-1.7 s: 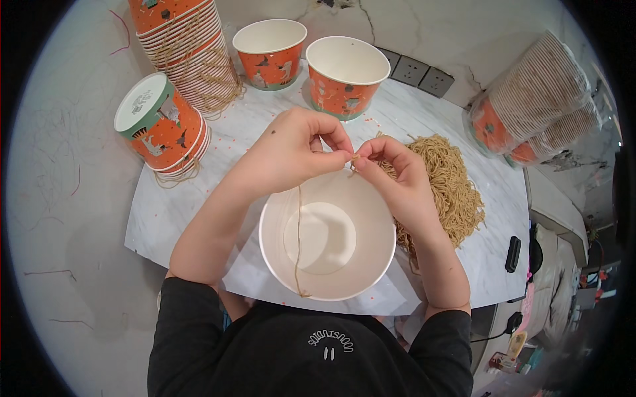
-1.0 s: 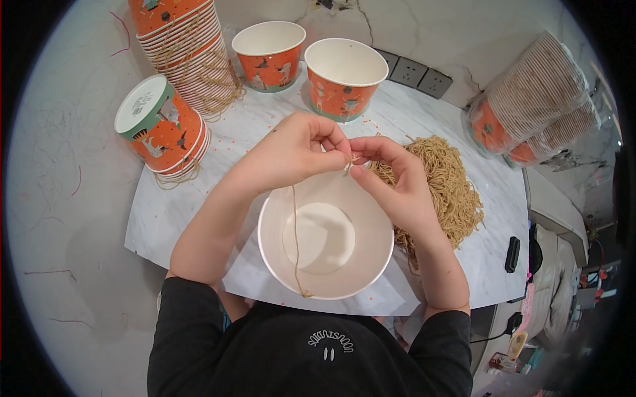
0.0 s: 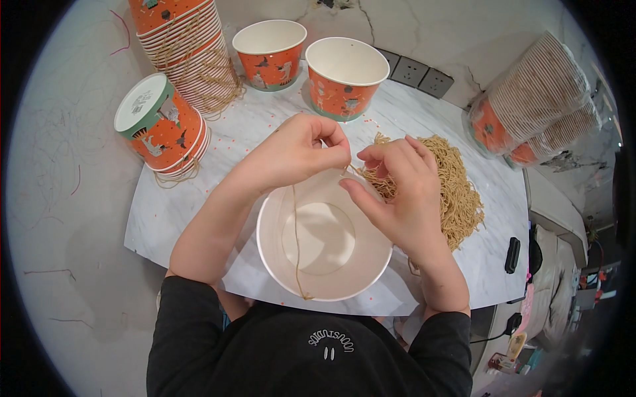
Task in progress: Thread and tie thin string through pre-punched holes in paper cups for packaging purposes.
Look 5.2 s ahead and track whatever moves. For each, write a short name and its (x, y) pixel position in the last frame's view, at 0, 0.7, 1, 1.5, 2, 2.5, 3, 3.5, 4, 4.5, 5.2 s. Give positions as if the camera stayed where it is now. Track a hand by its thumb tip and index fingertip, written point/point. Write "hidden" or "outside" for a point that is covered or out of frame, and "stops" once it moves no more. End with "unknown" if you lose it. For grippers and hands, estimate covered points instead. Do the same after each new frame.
thin tan string: (297, 233) (295, 236) (296, 236) (299, 237) (300, 236) (303, 225) (310, 229) (306, 231) (306, 231) (310, 232) (300, 231)
left hand: (345, 158)/(341, 162) (350, 161)/(337, 167) (338, 169)/(328, 171) (342, 165)/(339, 160) (345, 158)/(344, 154) (353, 145)/(355, 141) (354, 150)/(357, 144) (335, 164)/(340, 160) (348, 163)/(347, 164) (330, 164)/(332, 163) (349, 152)/(346, 141)
right hand: (354, 178)/(364, 169) (353, 181)/(356, 177) (350, 180)/(355, 177) (356, 177)/(357, 170) (360, 175)/(362, 171) (369, 153)/(370, 149) (369, 158)/(374, 154) (365, 160)/(364, 160) (357, 167)/(361, 162) (360, 177)/(368, 172) (351, 177)/(354, 162)

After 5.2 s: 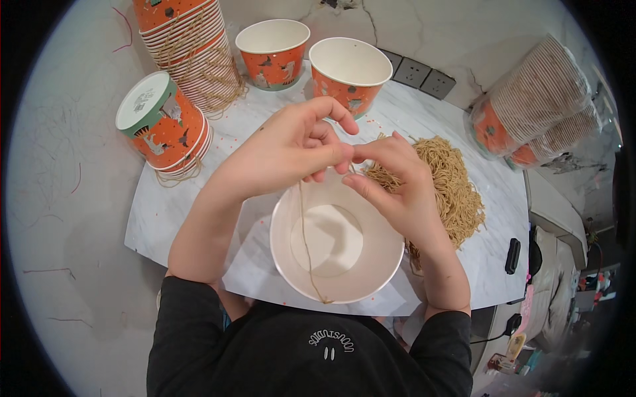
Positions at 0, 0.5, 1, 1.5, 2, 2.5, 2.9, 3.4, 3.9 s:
orange paper cup: (337, 235) (326, 232) (135, 33) (141, 107) (141, 119) (156, 118) stops
orange paper cup: (349, 77) (349, 77) (349, 77) (349, 77) (356, 82) (303, 140) (310, 139) (316, 139) (316, 139)
thin tan string: (303, 230) (273, 283) (109, 215) hidden hidden hidden hidden hidden hidden
thin tan string: hidden hidden hidden hidden hidden hidden hidden (380, 155) (378, 194)
left hand: (353, 151)/(350, 141) (267, 224)/(272, 138) (105, 185)/(82, 198) (144, 159)/(103, 130) (200, 153)/(140, 110) (301, 196)/(300, 174) (322, 197)/(332, 147) (311, 184)/(336, 133) (346, 202)/(351, 186)
right hand: (355, 177)/(358, 161) (365, 180)/(366, 179) (190, 62)/outside (205, 118)/(185, 83) (359, 124)/(347, 110) (423, 164)/(423, 157) (415, 155)/(419, 152) (387, 165)/(385, 162) (396, 206)/(400, 201)

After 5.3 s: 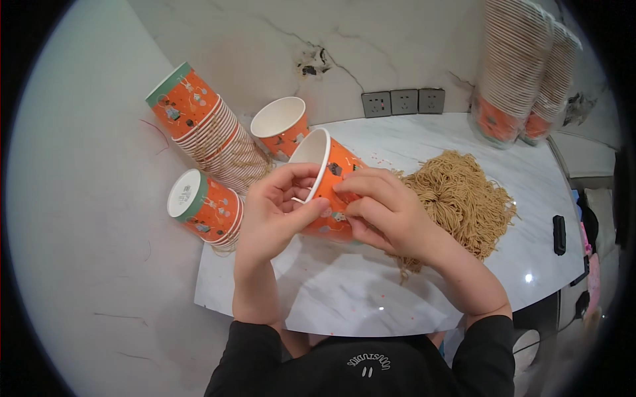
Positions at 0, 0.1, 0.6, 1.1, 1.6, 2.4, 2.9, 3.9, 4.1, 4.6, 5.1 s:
orange paper cup: (331, 185) (330, 184) (325, 181) (357, 207) (360, 215) (356, 226) (360, 233) (359, 231) (350, 249) (334, 328) (335, 330)
thin tan string: (338, 211) (339, 213) (337, 216) (360, 195) (363, 191) (365, 192) (363, 194) (370, 201) (351, 216) (310, 260) (310, 219)
left hand: (325, 201)/(325, 172) (328, 203)/(325, 169) (324, 205)/(323, 172) (338, 205)/(321, 197) (353, 208)/(351, 192) (356, 215)/(350, 196) (350, 198)/(349, 193) (345, 215)/(341, 207) (340, 220)/(333, 213) (310, 239)/(305, 238) (287, 164)/(313, 175)
right hand: (354, 220)/(352, 211) (355, 220)/(354, 211) (356, 223)/(354, 216) (376, 199)/(375, 189) (377, 204)/(376, 191) (375, 210)/(378, 197) (375, 210)/(373, 198) (392, 194)/(393, 186) (353, 225)/(356, 198) (318, 284)/(317, 280) (321, 290)/(319, 285)

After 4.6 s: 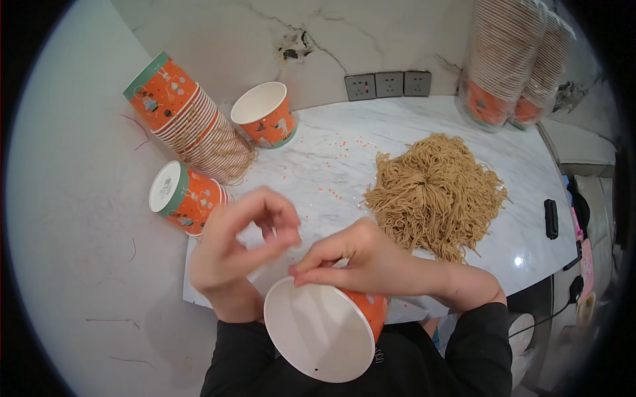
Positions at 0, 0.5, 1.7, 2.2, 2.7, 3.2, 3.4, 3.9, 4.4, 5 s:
orange paper cup: (326, 325) (327, 326) (345, 259) (343, 253) (344, 259) (344, 258) (344, 259) (341, 263) stops
thin tan string: (295, 254) (292, 209) (323, 164) (346, 187) (348, 196) (346, 196) (345, 196) (343, 201) (340, 199) (341, 192)
left hand: (294, 231)/(288, 230) (265, 152)/(293, 162) (295, 136)/(311, 116) (335, 188)/(340, 161) (342, 192)/(346, 172) (339, 188)/(345, 177) (331, 181)/(340, 173) (342, 192)/(353, 182) (337, 190)/(340, 194) (337, 204)/(336, 199)
right hand: (305, 279)/(304, 275) (309, 285)/(307, 279) (333, 199)/(334, 197) (344, 181)/(343, 184) (347, 186)/(349, 181) (352, 201)/(354, 192) (340, 205)/(354, 195) (349, 198)/(353, 195) (348, 198)/(350, 192) (358, 198)/(361, 178)

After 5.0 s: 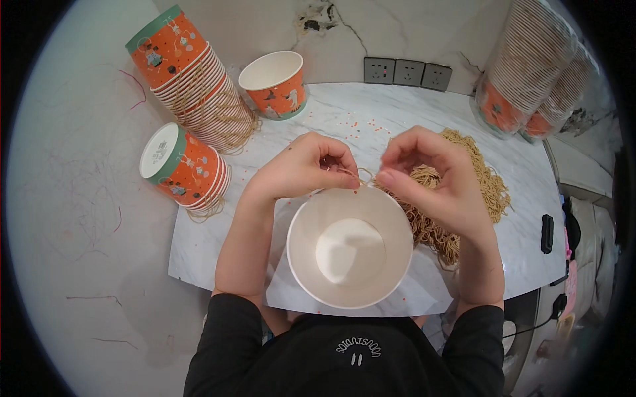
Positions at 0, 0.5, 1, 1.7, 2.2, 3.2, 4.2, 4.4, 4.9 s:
orange paper cup: (350, 247) (348, 246) (345, 252) (349, 262) (343, 258) (363, 253) (378, 248) (370, 242) (364, 236)
thin tan string: (362, 174) (357, 173) (338, 185) (334, 199) (331, 198) (338, 193) (368, 184) (370, 177) (368, 171)
left hand: (353, 186)/(351, 181) (352, 183)/(348, 179) (332, 189)/(330, 183) (325, 201)/(321, 193) (324, 196)/(328, 191) (343, 185)/(335, 196) (361, 180)/(360, 173) (363, 171)/(362, 168) (363, 165)/(362, 160)
right hand: (384, 182)/(389, 162) (376, 177)/(375, 170) (350, 206)/(351, 199) (351, 203)/(346, 193) (344, 206)/(342, 195) (349, 188)/(351, 176) (379, 176)/(376, 167) (379, 167)/(381, 157) (376, 167)/(378, 169)

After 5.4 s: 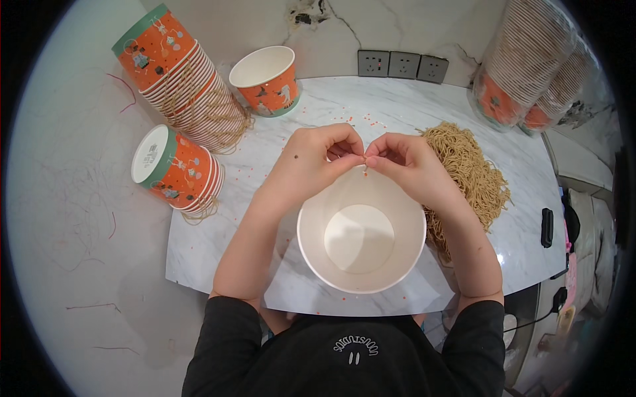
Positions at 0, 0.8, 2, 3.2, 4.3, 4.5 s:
orange paper cup: (362, 230) (357, 235) (356, 247) (341, 253) (355, 248) (354, 239)
thin tan string: (365, 165) (357, 167) (349, 178) (340, 178) (327, 147) (320, 146)
left hand: (357, 160)/(354, 157) (349, 161)/(347, 162) (332, 184)/(333, 182) (331, 164)/(323, 165) (315, 124)/(297, 113) (306, 131)/(292, 116)
right hand: (368, 163)/(368, 164) (359, 163)/(361, 161) (359, 189)/(363, 181) (358, 197)/(355, 188) (354, 196)/(352, 184) (353, 186)/(352, 172)

